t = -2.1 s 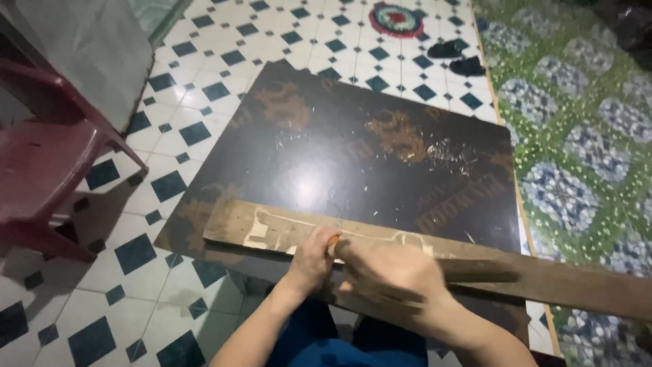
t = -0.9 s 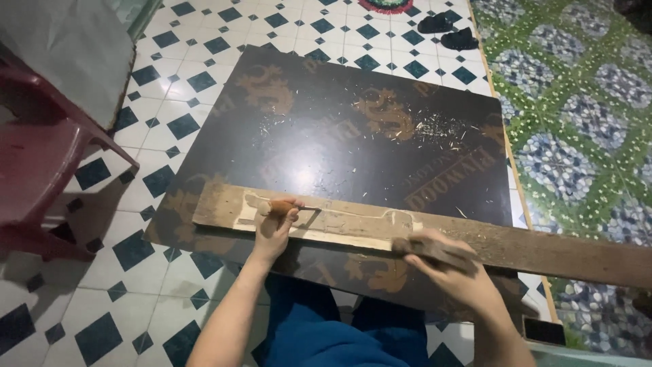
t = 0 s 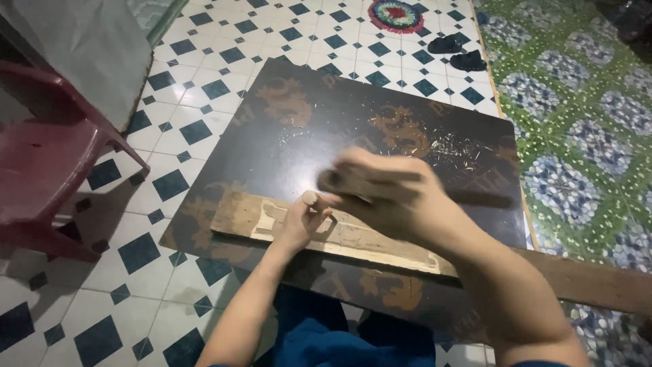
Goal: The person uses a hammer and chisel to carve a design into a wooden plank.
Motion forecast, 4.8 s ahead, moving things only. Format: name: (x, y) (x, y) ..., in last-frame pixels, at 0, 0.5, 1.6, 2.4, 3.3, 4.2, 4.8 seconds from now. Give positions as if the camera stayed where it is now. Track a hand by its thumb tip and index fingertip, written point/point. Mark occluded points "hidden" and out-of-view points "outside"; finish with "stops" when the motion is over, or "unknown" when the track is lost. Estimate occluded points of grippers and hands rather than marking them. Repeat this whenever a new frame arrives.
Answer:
wooden-handled chisel: (317, 205) (326, 206) (282, 218) (306, 218) (329, 218) (330, 185) (331, 164)
claw hammer with long wooden handle: (407, 191) (394, 176) (502, 289) (496, 300) (481, 241) (392, 200) (482, 233)
left hand: (340, 211)/(331, 204) (340, 212)/(331, 209) (300, 217)/(301, 217) (315, 222)/(314, 214) (339, 220)/(335, 217) (323, 205)/(333, 198) (336, 154)/(336, 157)
right hand: (328, 204)/(332, 170) (311, 182)/(335, 186) (473, 275)/(480, 278) (463, 291)/(466, 281) (432, 237)/(436, 224) (321, 211)/(334, 194) (404, 218)/(424, 216)

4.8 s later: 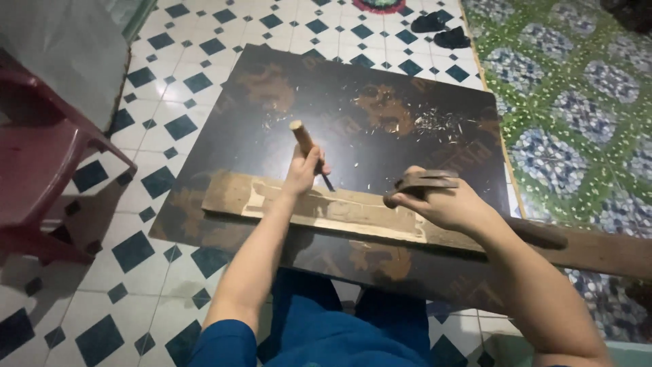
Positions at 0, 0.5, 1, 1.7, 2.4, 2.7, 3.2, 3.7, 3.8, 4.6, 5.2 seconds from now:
wooden-handled chisel: (312, 155) (310, 169) (308, 171) (312, 170) (316, 169) (308, 175) (301, 169) (307, 172) (305, 173) (312, 172) (301, 175)
claw hammer with long wooden handle: (453, 202) (453, 211) (433, 197) (404, 167) (385, 104) (399, 140) (396, 137) (388, 135) (389, 133) (342, 83) (398, 122)
left hand: (315, 145)/(317, 148) (313, 159)/(312, 159) (306, 160)/(308, 161) (312, 159)/(315, 161) (314, 154)/(325, 171) (305, 158)/(307, 162) (292, 156)/(301, 159) (298, 163)/(309, 163) (296, 164)/(307, 164) (308, 161)/(317, 164) (292, 157)/(299, 162)
right hand: (380, 195)/(400, 192) (386, 204)/(399, 203) (367, 191)/(382, 195) (334, 166)/(349, 169) (303, 118)/(333, 130) (337, 126)/(355, 143) (337, 118)/(351, 128) (329, 125)/(347, 136) (328, 124)/(350, 141) (289, 76)/(304, 88) (321, 154)/(348, 163)

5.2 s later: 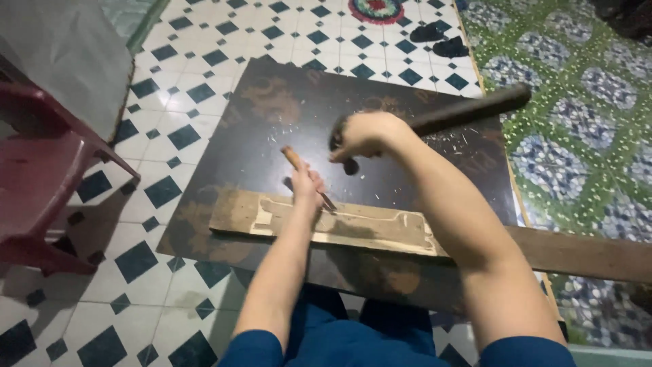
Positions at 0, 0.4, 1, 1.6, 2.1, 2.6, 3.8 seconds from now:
wooden-handled chisel: (308, 177) (303, 196) (357, 258) (322, 193) (357, 239) (365, 239) (371, 226)
claw hammer with long wooden handle: (410, 124) (432, 205) (466, 285) (455, 295) (461, 300) (447, 299) (438, 257)
left hand: (298, 159)/(305, 165) (311, 170)/(317, 177) (369, 242)/(354, 241) (326, 197)/(329, 185) (358, 241)/(365, 235) (374, 246)/(373, 232) (372, 228)/(376, 217)
right hand: (331, 157)/(358, 166) (390, 233)/(414, 248) (436, 358)/(442, 334) (417, 295)/(428, 273) (423, 303)/(434, 279) (412, 305)/(420, 275) (406, 253)/(418, 235)

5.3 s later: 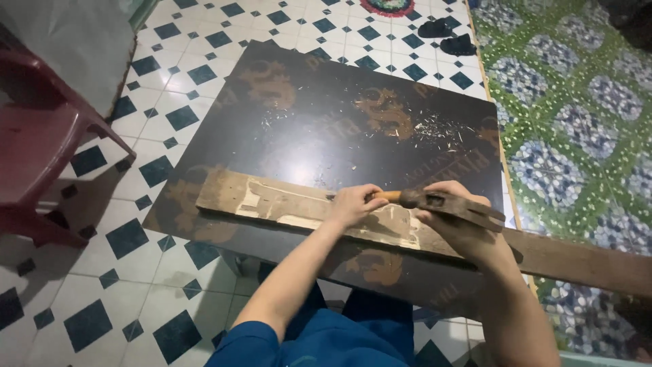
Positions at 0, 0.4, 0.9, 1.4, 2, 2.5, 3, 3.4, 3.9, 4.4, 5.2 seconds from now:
wooden-handled chisel: (369, 197) (370, 192) (371, 191) (364, 182) (363, 178) (361, 178) (290, 158) (371, 196) (368, 194) (365, 182) (343, 171)
claw hammer with long wooden handle: (465, 216) (463, 201) (459, 202) (463, 173) (445, 179) (457, 170) (464, 205) (466, 213) (466, 218) (464, 213) (444, 189)
left hand: (385, 200)/(380, 193) (387, 195)/(378, 189) (386, 193)/(377, 189) (379, 184)/(370, 181) (378, 182)/(368, 178) (377, 180)/(366, 176) (293, 149)/(293, 154) (386, 203)/(381, 188) (387, 201)/(379, 191) (382, 185)/(371, 179) (357, 173)/(353, 168)
right hand: (418, 212)/(424, 191) (426, 194)/(438, 181) (422, 201)/(434, 185) (423, 164)/(433, 154) (409, 148)/(426, 181) (417, 139)/(430, 174) (441, 175)/(448, 207) (449, 179)/(442, 192) (451, 183)/(445, 207) (439, 186)/(437, 191) (421, 160)/(426, 179)

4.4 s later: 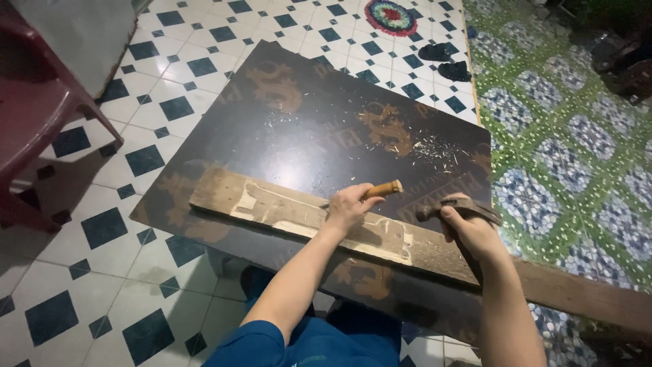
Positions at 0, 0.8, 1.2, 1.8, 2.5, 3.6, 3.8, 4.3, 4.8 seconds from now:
wooden-handled chisel: (367, 194) (346, 180) (367, 201) (365, 197) (367, 202) (366, 196) (366, 195) (363, 189) (361, 189)
claw hammer with long wooden handle: (464, 233) (444, 207) (454, 212) (454, 202) (446, 204) (453, 213) (463, 205) (443, 205) (445, 194)
left hand: (383, 198)/(373, 191) (361, 183)/(356, 178) (384, 207)/(378, 195) (378, 202)/(373, 192) (382, 205)/(373, 195) (383, 201)/(375, 192) (382, 199)/(372, 192) (379, 196)/(370, 189) (378, 193)/(367, 189)
right hand: (441, 205)/(437, 209) (425, 177)/(426, 196) (436, 178)/(435, 214) (431, 169)/(430, 189) (423, 188)/(434, 216) (433, 185)/(434, 211) (443, 172)/(441, 199) (427, 169)/(431, 202) (411, 162)/(421, 195)

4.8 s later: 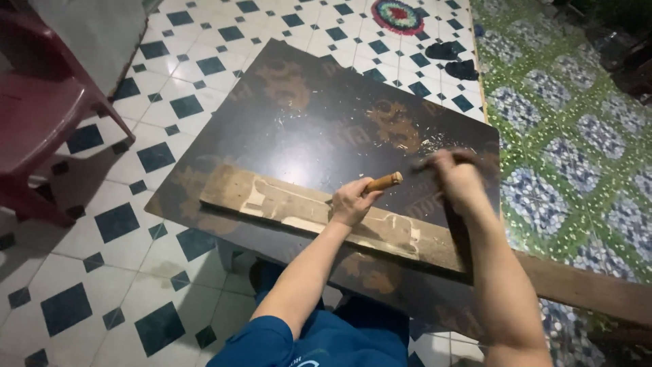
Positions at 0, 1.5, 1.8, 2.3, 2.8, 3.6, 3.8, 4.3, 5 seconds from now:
wooden-handled chisel: (369, 188) (369, 194) (365, 191) (365, 191) (366, 191) (337, 193) (357, 228) (360, 231) (359, 224)
claw hammer with long wooden handle: (452, 192) (451, 215) (455, 202) (447, 188) (459, 207) (459, 243) (458, 261) (458, 271) (433, 255)
left hand: (385, 191)/(374, 187) (386, 196)/(375, 192) (382, 192)/(371, 188) (381, 192)/(369, 188) (382, 196)/(371, 189) (352, 201)/(349, 192) (375, 235)/(363, 227) (380, 234)/(359, 231) (373, 220)/(359, 225)
right hand: (419, 160)/(429, 193) (443, 188)/(439, 199) (447, 165)/(439, 176) (418, 169)/(434, 206) (442, 168)/(439, 204) (450, 211)/(443, 217) (444, 239)/(443, 232) (448, 253)/(444, 242) (414, 252)/(413, 241)

